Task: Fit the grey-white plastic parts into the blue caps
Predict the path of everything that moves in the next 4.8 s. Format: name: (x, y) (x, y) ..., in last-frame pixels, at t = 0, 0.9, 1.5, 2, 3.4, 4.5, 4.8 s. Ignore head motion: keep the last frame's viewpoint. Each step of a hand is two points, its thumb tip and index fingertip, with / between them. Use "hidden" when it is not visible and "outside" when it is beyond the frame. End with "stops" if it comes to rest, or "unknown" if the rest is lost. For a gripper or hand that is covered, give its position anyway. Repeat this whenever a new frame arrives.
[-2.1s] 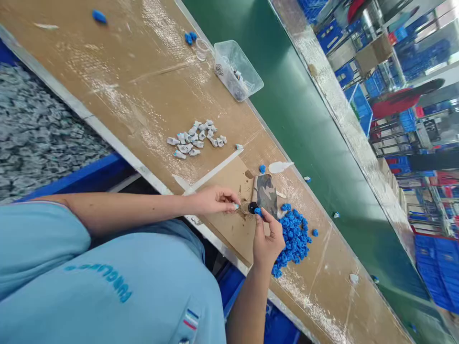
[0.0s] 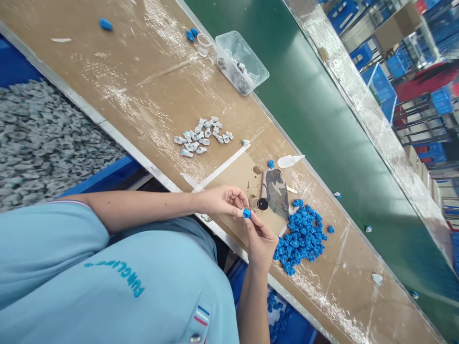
blue plastic cap: (247, 213) (245, 219) (246, 221) (276, 192) (311, 141) stops
grey-white plastic part: (243, 212) (241, 218) (242, 220) (273, 189) (309, 140) stops
blue plastic cap: hidden hidden hidden (276, 247) (271, 227) (267, 207) (265, 207)
grey-white plastic part: (245, 142) (245, 142) (245, 142) (245, 142) (252, 148) (245, 206) (245, 207)
left hand: (246, 220)/(246, 208) (242, 222)/(243, 227) (245, 225)/(239, 226) (255, 189)/(252, 191) (250, 151)/(254, 151) (247, 212)/(249, 206) (245, 216)/(246, 205)
right hand: (244, 220)/(248, 214) (244, 226)/(246, 219) (243, 227)/(247, 221) (279, 243)/(278, 239) (269, 231)/(271, 222) (269, 212)/(270, 205) (268, 212)/(267, 205)

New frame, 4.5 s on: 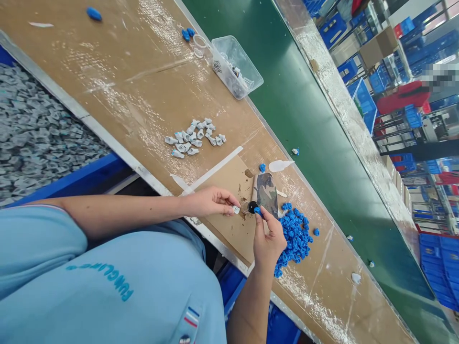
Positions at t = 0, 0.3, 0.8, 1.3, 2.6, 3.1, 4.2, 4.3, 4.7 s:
blue plastic cap: (257, 210) (254, 209) (248, 216) (233, 218) (238, 221) (240, 224) (285, 203) (285, 201) (300, 147)
grey-white plastic part: (236, 209) (235, 210) (235, 212) (230, 216) (233, 219) (236, 223) (274, 198) (276, 198) (295, 144)
left hand: (237, 215)/(240, 209) (236, 219)/(237, 208) (234, 221)/(235, 210) (232, 224)/(235, 215) (239, 224)/(230, 219) (238, 226)/(223, 228) (241, 198)/(246, 200) (241, 198)/(245, 201) (266, 151)/(263, 153)
right hand: (259, 216)/(260, 208) (258, 215)/(258, 208) (250, 221)/(252, 213) (238, 223)/(236, 215) (234, 227)/(236, 218) (234, 230)/(236, 222) (270, 237)/(272, 234) (269, 237)/(271, 233) (272, 240)/(276, 237)

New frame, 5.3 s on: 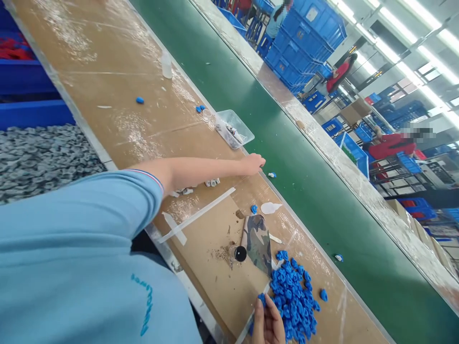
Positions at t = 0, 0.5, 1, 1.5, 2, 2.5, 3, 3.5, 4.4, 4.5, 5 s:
blue plastic cap: (262, 298) (252, 280) (248, 271) (244, 260) (240, 258) (246, 261) (239, 265) (219, 264) (220, 269) (219, 270) (219, 275)
grey-white plastic part: hidden hidden hidden (212, 182) (210, 242) (217, 253) (217, 257) (213, 262) (215, 267) (215, 268) (214, 271)
left hand: (260, 169)/(259, 168) (216, 183)/(220, 183) (211, 180)/(215, 186) (219, 179)/(223, 181) (216, 249)/(216, 239) (223, 256)/(224, 250) (218, 268)/(222, 249) (215, 273)/(221, 253) (218, 270)/(207, 274) (217, 272)/(205, 276) (216, 270)/(212, 276)
right hand: (256, 302)/(263, 294) (248, 284)/(258, 276) (248, 276)/(253, 266) (249, 267)/(250, 258) (246, 268)/(246, 256) (249, 268)/(252, 260) (241, 272)/(246, 261) (225, 273)/(225, 261) (220, 277)/(224, 268) (219, 279)/(224, 270) (222, 286)/(227, 273)

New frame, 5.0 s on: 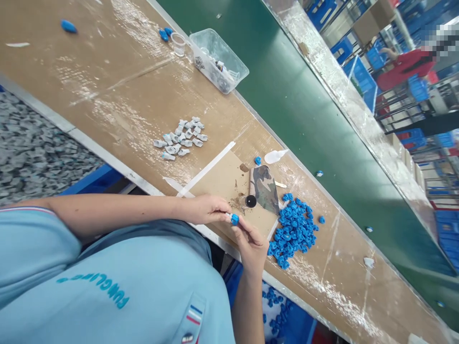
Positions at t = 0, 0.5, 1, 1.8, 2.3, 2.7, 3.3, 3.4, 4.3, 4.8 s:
blue plastic cap: (235, 220) (278, 124) (283, 119) (339, 185) stops
grey-white plastic part: (229, 218) (274, 123) (280, 120) (337, 185) stops
blue plastic cap: hidden (290, 194) (302, 197) (273, 224) (263, 220) (262, 213) (252, 204) (251, 204) (229, 210) (228, 212)
grey-white plastic part: hidden hidden hidden hidden (212, 145) (228, 201) (228, 204) (228, 204) (225, 210) (225, 211)
left hand: (230, 217)/(228, 222) (273, 128)/(266, 132) (276, 125)/(273, 122) (204, 137)/(205, 138) (215, 150)/(222, 149) (232, 204)/(238, 200) (233, 207)/(238, 202) (233, 207)/(238, 202) (232, 214)/(239, 206) (232, 217)/(237, 203)
right hand: (238, 227)/(240, 217) (292, 201)/(287, 192) (295, 200)/(296, 196) (274, 222)/(279, 210) (267, 220)/(266, 209) (263, 217)/(268, 207) (258, 209)/(259, 201) (258, 208)/(258, 201) (238, 217)/(239, 207) (234, 220)/(237, 209)

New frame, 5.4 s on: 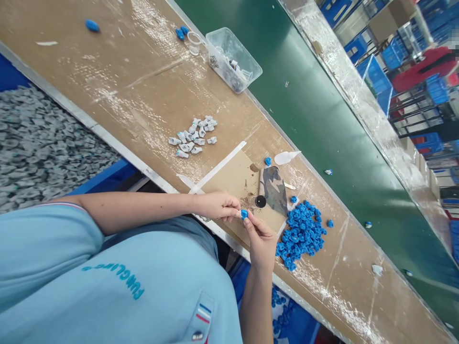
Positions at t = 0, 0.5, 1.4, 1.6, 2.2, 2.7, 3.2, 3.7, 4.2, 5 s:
blue plastic cap: (244, 214) (242, 216) (238, 226) (237, 225) (298, 123) (351, 182) stops
grey-white plastic part: (240, 213) (237, 215) (235, 223) (235, 221) (293, 123) (348, 181) stops
blue plastic cap: hidden hidden hidden hidden (303, 219) (301, 224) (286, 225) (274, 209) (264, 204) (246, 209)
grey-white plastic part: hidden hidden hidden hidden hidden hidden (211, 119) (233, 173) (239, 201) (240, 207)
left hand: (244, 218)/(234, 220) (243, 220)/(231, 224) (235, 223)/(241, 228) (236, 221)/(241, 224) (285, 126)/(279, 128) (271, 127)/(272, 123) (211, 124)/(217, 126) (233, 176)/(236, 173) (244, 206)/(245, 201) (242, 213)/(246, 205)
right hand: (245, 220)/(246, 212) (243, 222)/(242, 214) (238, 232)/(242, 225) (245, 233)/(247, 223) (297, 213)/(296, 213) (297, 227)/(301, 221) (288, 223)/(291, 220) (273, 215)/(276, 207) (268, 208)/(268, 203) (249, 214)/(249, 207)

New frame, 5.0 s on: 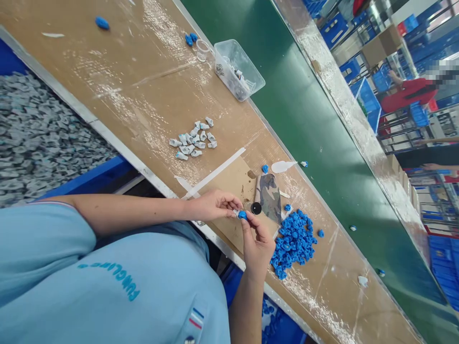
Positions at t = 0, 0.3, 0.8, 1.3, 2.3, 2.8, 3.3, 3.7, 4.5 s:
blue plastic cap: (242, 215) (240, 219) (241, 216) (240, 218) (287, 146) (293, 135) (300, 144) stops
grey-white plastic part: (237, 213) (237, 217) (236, 215) (237, 217) (284, 145) (291, 135) (297, 143) stops
blue plastic cap: hidden hidden hidden hidden (282, 233) (287, 236) (280, 232) (268, 230) (256, 226)
grey-white plastic part: hidden hidden hidden hidden hidden hidden hidden (208, 136) (238, 209)
left hand: (238, 219)/(242, 211) (237, 222)/(243, 213) (240, 220)/(241, 212) (241, 221)/(229, 224) (278, 149)/(271, 152) (291, 140)/(285, 141) (225, 118)/(228, 120) (209, 139)/(214, 142) (238, 218)/(241, 205)
right hand: (244, 221)/(245, 213) (242, 225)/(242, 217) (240, 224)/(242, 217) (238, 226)/(240, 218) (283, 229)/(281, 229) (289, 241)/(291, 238) (282, 235)/(284, 230) (276, 235)/(274, 229) (255, 229)/(259, 218)

